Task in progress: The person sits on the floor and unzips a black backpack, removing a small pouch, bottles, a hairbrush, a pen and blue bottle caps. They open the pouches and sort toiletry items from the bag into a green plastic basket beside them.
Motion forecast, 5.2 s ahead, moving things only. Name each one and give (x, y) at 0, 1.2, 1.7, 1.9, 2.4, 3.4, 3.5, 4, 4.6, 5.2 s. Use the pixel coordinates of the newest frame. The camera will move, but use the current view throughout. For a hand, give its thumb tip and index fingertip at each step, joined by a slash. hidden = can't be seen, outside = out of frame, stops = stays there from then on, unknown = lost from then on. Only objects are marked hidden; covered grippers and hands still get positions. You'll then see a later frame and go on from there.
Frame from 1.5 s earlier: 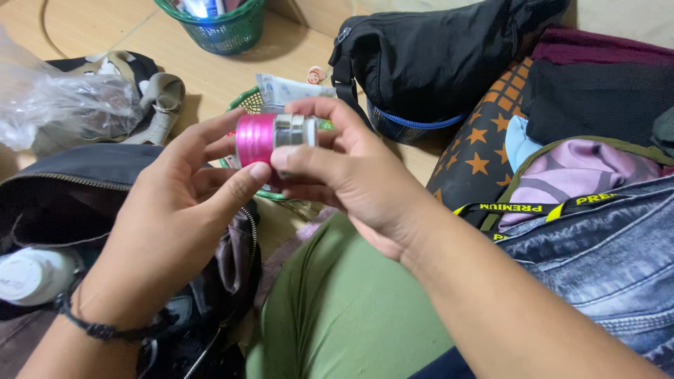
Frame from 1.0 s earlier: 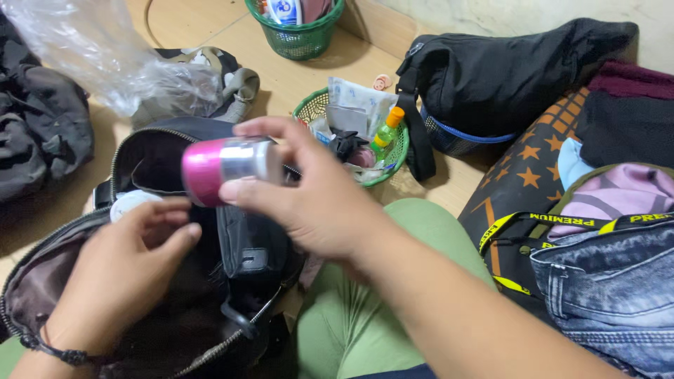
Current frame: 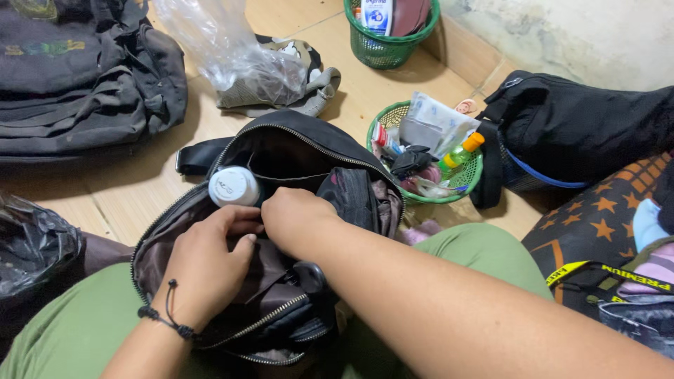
black bow hair clip: (412, 161) (419, 146) (417, 151) (422, 155) (480, 148) hidden hidden hidden hidden (526, 254)
black eyeliner pencil: hidden hidden hidden hidden hidden (422, 132) (428, 135) (464, 158) (443, 187) (409, 221)
black backpack with brown lining: (269, 242) (252, 212) (235, 216) stops
left hand: (250, 238)/(256, 216) (380, 186)/(389, 167) (414, 180)/(390, 141) (401, 174)/(392, 164) (397, 184)/(401, 163) (392, 185)/(396, 165) (402, 183)/(395, 157) (398, 180)/(392, 165) (380, 205)/(382, 187) (324, 205)/(343, 188)
right hand: (277, 223)/(276, 224) (428, 146)/(424, 137) (479, 141)/(464, 143) (476, 146)/(458, 139) (488, 152)/(491, 133) (433, 114)/(429, 112) (458, 118)/(449, 119) (526, 154)/(521, 136) (510, 225)/(511, 190) (477, 253)/(453, 238)

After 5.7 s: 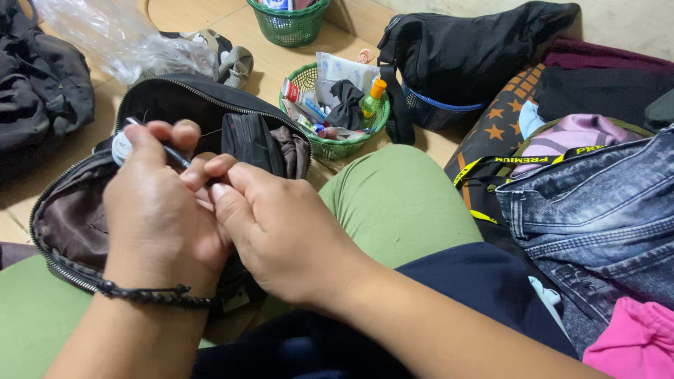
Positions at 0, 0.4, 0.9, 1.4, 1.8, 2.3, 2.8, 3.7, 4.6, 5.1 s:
black eyeliner pencil: (177, 157) (163, 142) (193, 139) (225, 117) (228, 138) (195, 141) (170, 138) (223, 139) (203, 147) (199, 144)
left hand: (123, 126)/(159, 127) (64, 89)/(96, 93) (46, 78)/(83, 80) (130, 67)/(177, 61) (162, 116)/(182, 122) (202, 158)/(215, 156) (191, 166)/(202, 160) (169, 129)/(190, 138) (139, 127)/(161, 130) (158, 127)/(177, 130)
right hand: (220, 188)/(212, 194) (229, 186)/(219, 229) (255, 175)/(226, 193) (272, 166)/(243, 161) (265, 160)/(256, 134) (212, 178)/(194, 129) (190, 177)/(167, 122) (250, 143)/(242, 127) (280, 151)/(270, 144) (263, 145)/(255, 144)

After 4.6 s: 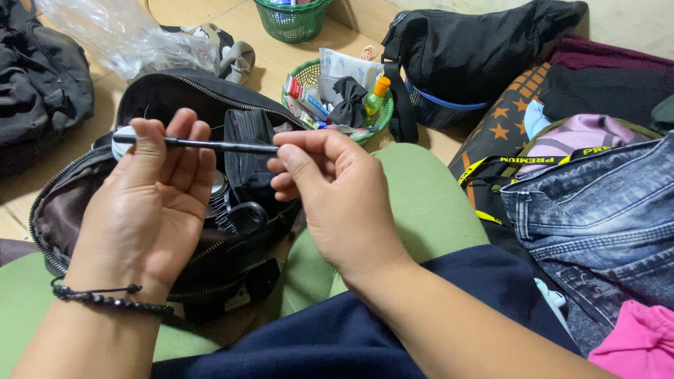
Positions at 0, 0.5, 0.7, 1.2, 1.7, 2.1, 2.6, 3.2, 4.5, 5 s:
black bow hair clip: (350, 101) (350, 101) (350, 101) (350, 101) (350, 101) (350, 101) (340, 87) (299, 62) (329, 81) (329, 81)
black eyeliner pencil: (205, 144) (201, 141) (209, 145) (253, 118) (346, 81) (375, 95) (381, 96) (378, 89) (384, 87) hidden
small round pink jar: hidden hidden hidden hidden hidden hidden hidden (362, 86) (354, 79) (340, 70)
left hand: (139, 124)/(162, 127) (159, 123)/(179, 127) (172, 127)/(191, 130) (193, 122)/(211, 107) (274, 97)/(278, 85) (332, 96)/(331, 85) (362, 126)/(344, 115) (307, 99)/(288, 86) (336, 100)/(328, 81) (335, 78)/(336, 76)
right hand: (283, 149)/(273, 142) (266, 143)/(258, 142) (273, 147)/(264, 146) (316, 123)/(302, 120) (372, 88)/(366, 78) (402, 88)/(402, 87) (414, 88)/(414, 86) (413, 86)/(415, 83) (409, 73)/(408, 70) (354, 51)/(333, 78)

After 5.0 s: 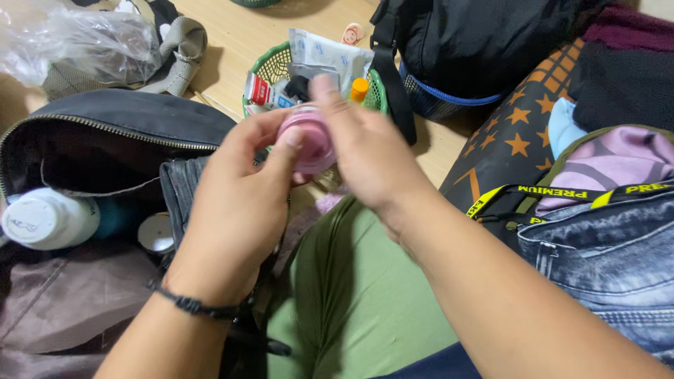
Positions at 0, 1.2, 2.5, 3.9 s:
small round pink jar: (306, 139) (100, 265) hidden hidden
black backpack with brown lining: (121, 232) (179, 256) (210, 252) (145, 256)
left hand: (302, 131)/(305, 119) (32, 282)/(18, 256) (30, 260)/(14, 250) (214, 171)/(212, 154)
right hand: (329, 90)/(302, 117) (146, 260)/(130, 229) (187, 250)/(194, 249) (279, 114)/(298, 119)

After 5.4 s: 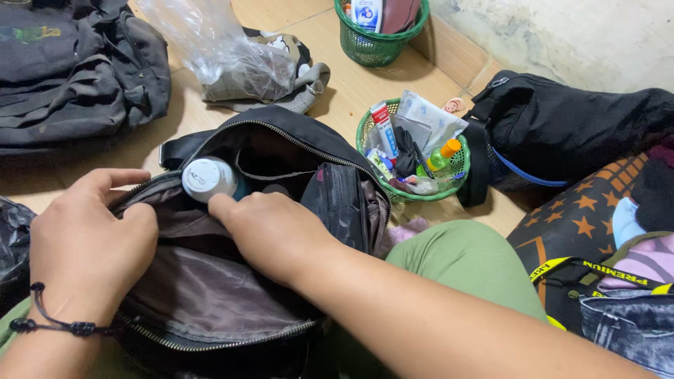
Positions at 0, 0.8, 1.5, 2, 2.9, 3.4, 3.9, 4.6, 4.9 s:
green bottle with orange cap: (440, 158) (440, 158) (441, 131) (279, 163) (256, 188) (248, 197) (242, 204) stops
black backpack with brown lining: (247, 237) (268, 229) (268, 229) (268, 229) (263, 240) (272, 233) (208, 216) stops
left hand: (138, 208)/(138, 177) (310, 171)/(313, 133) (331, 144)/(322, 123) (187, 180)/(163, 146) (156, 198)/(145, 184) (236, 196)/(173, 146) (410, 180)/(406, 157) (396, 190)/(387, 177) (397, 187)/(389, 176)
right hand: (239, 222)/(231, 215) (367, 135)/(364, 125) (454, 120)/(465, 111) (288, 155)/(284, 130) (262, 225)/(253, 221) (245, 197)/(251, 184) (410, 166)/(405, 154) (391, 167)/(390, 155) (384, 170)/(396, 167)

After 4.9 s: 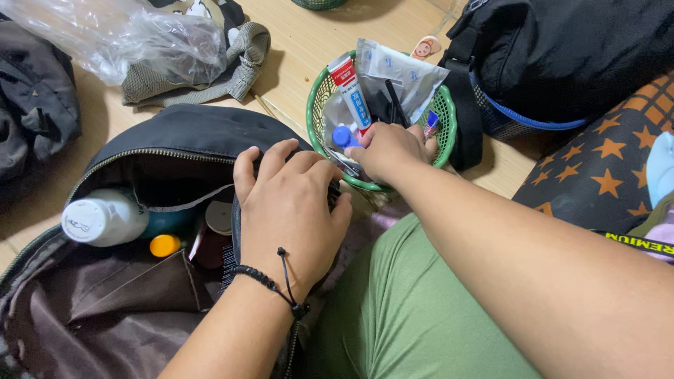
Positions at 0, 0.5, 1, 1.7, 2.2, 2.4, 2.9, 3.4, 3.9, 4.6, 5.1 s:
blue contact lens case: (345, 138) (351, 143) (381, 245) outside (263, 371) (214, 339) (216, 328) (239, 315) (234, 301) (240, 320) (232, 330)
left hand: (345, 193)/(334, 179) (350, 180)/(317, 139) (350, 258)/(350, 195) outside/(268, 336) outside/(235, 318) (182, 371)/(190, 298) (195, 330)/(200, 273) (221, 332)/(217, 273) (209, 324)/(211, 265) (216, 328)/(215, 271) (211, 329)/(213, 274)
right hand: (347, 154)/(363, 146) (359, 161)/(382, 138) (389, 293)/(407, 220) outside/(376, 312) outside/(324, 325) outside/(265, 304) outside/(270, 267) (260, 356)/(262, 271) (311, 321)/(287, 248) (252, 367)/(263, 309) outside/(273, 314)

